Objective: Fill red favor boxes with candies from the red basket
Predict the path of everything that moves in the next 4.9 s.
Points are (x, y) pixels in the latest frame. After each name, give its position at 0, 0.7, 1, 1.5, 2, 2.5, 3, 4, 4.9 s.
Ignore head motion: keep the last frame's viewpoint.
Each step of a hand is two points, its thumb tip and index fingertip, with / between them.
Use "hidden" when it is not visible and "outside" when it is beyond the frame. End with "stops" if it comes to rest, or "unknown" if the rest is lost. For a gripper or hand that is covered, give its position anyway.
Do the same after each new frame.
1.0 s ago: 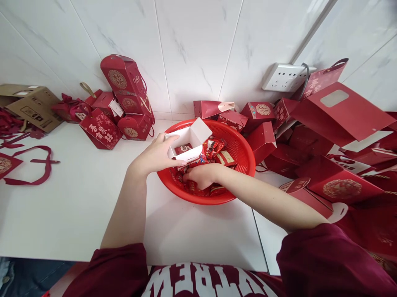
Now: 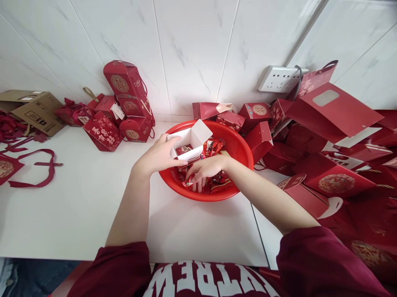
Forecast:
red favor box with white double-happiness panel: (187, 146) (212, 155) (211, 165) (211, 165) (210, 167) (209, 167) (211, 166) (210, 149) (202, 151)
small red wrapped candy: (189, 181) (221, 159) (213, 158) (212, 157) (206, 155) (208, 161) hidden hidden hidden
left hand: (189, 162)/(183, 138) (209, 164)/(209, 143) (212, 161)/(205, 164) (209, 151)/(199, 162) (213, 159)/(209, 161) (205, 168)/(209, 151) (198, 174)/(209, 150) (192, 142)/(192, 141) (197, 146)/(192, 144)
right hand: (193, 184)/(186, 186) (226, 162)/(210, 154) (219, 163)/(206, 159) (217, 152)/(219, 169) (214, 153)/(207, 146) (219, 150)/(214, 146) (206, 172)/(201, 174) (238, 135)/(236, 120) (225, 159)/(211, 144)

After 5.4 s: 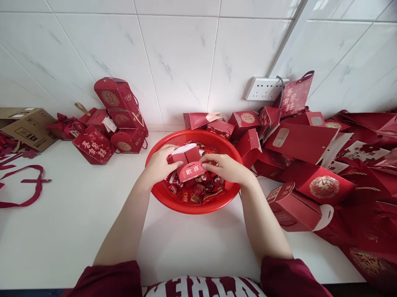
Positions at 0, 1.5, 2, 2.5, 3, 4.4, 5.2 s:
red favor box with white double-happiness panel: (189, 163) (184, 170) (185, 165) (182, 160) (178, 160) (177, 146) (115, 129)
left hand: (182, 161)/(184, 150) (177, 162)/(183, 147) (179, 149)/(185, 144) (172, 141)/(181, 145) (168, 140)/(178, 149) (178, 166)/(173, 135) (127, 134)/(110, 121)
right hand: (204, 164)/(200, 167) (195, 197)/(193, 137) (192, 189)/(194, 138) (192, 191)/(194, 133) (192, 194)/(193, 134) (196, 171)/(189, 147) (216, 154)/(209, 148)

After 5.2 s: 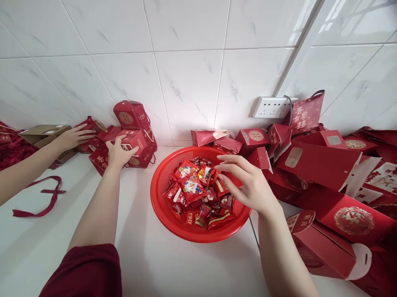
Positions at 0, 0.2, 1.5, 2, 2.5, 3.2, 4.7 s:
left hand: (139, 149)/(126, 137) (140, 149)/(126, 135) (144, 153)/(111, 141) (143, 153)/(110, 147) (143, 154)/(116, 152) (148, 160)/(124, 156) (197, 201)/(200, 186)
right hand: (224, 177)/(216, 171) (225, 176)/(218, 171) (220, 175)/(214, 176) (216, 178)/(211, 178) (216, 177)/(210, 172) (243, 169)/(238, 166) unknown

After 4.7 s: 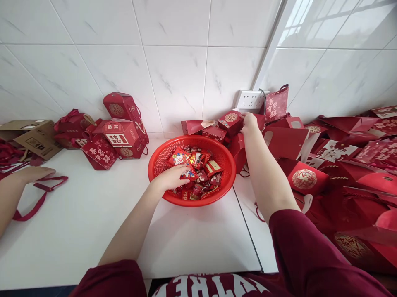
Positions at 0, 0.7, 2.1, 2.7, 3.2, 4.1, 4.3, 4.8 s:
red favor box with round gold emblem: hidden (190, 149) (198, 168) (194, 165) (191, 170) (187, 178) (187, 170) (184, 159)
left hand: (189, 180)/(191, 170) (158, 136)/(168, 139) (185, 178)/(195, 144) (189, 169)/(199, 166) (191, 179)/(193, 180) (179, 157)/(170, 167) (175, 154)/(169, 165) (166, 152)/(163, 140)

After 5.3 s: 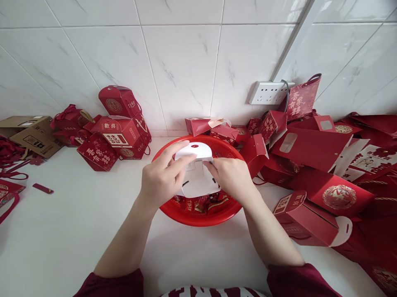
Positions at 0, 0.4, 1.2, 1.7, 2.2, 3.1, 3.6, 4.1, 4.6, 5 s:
red favor box with round gold emblem: (195, 172) (189, 170) (193, 155) (155, 141) (166, 141) (171, 147) (154, 141) (153, 138) (160, 140) (168, 144)
left hand: (178, 163)/(195, 155) (176, 158)/(181, 153) (197, 180)/(190, 141) (162, 151)/(145, 126) (172, 156)/(159, 132) (176, 164)/(164, 137) (164, 157)/(147, 130) (162, 154)/(142, 127) (165, 155)/(147, 128) (171, 157)/(157, 130)
right hand: (205, 162)/(216, 174) (202, 167)/(207, 168) (209, 170)/(193, 172) (227, 164)/(224, 166) (218, 171)/(216, 176) (197, 193)/(196, 191) (189, 203)/(185, 198) (200, 160)/(200, 152) (211, 161)/(206, 162) (203, 159)/(204, 154)

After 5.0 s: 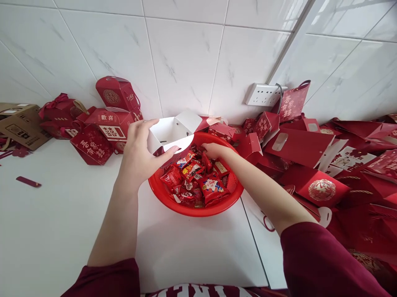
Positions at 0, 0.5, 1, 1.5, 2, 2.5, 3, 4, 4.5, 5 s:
red favor box with round gold emblem: (171, 135) (168, 133) (172, 135) (175, 135) (195, 151) (197, 155) (206, 169) (199, 148) (173, 135) (177, 140)
dark red candy packet with gold print: hidden hidden hidden (212, 162) (221, 161) (221, 160) (201, 167) (196, 155) hidden hidden
left hand: (173, 149)/(161, 121) (170, 149)/(161, 122) (174, 152)/(165, 126) (176, 152)/(167, 127) (194, 162)/(189, 140) (197, 170)/(199, 146) (202, 187)/(211, 147) (197, 162)/(193, 134) (175, 148)/(164, 125) (180, 154)/(170, 130)
right hand: (201, 154)/(201, 150) (213, 166)/(202, 160) (204, 170)/(204, 166) (207, 168)/(205, 151) (216, 146)/(213, 158) (216, 146)/(218, 157) (206, 168)/(201, 167) (216, 155)/(207, 158) (216, 147)/(208, 150) (199, 161)/(198, 155)

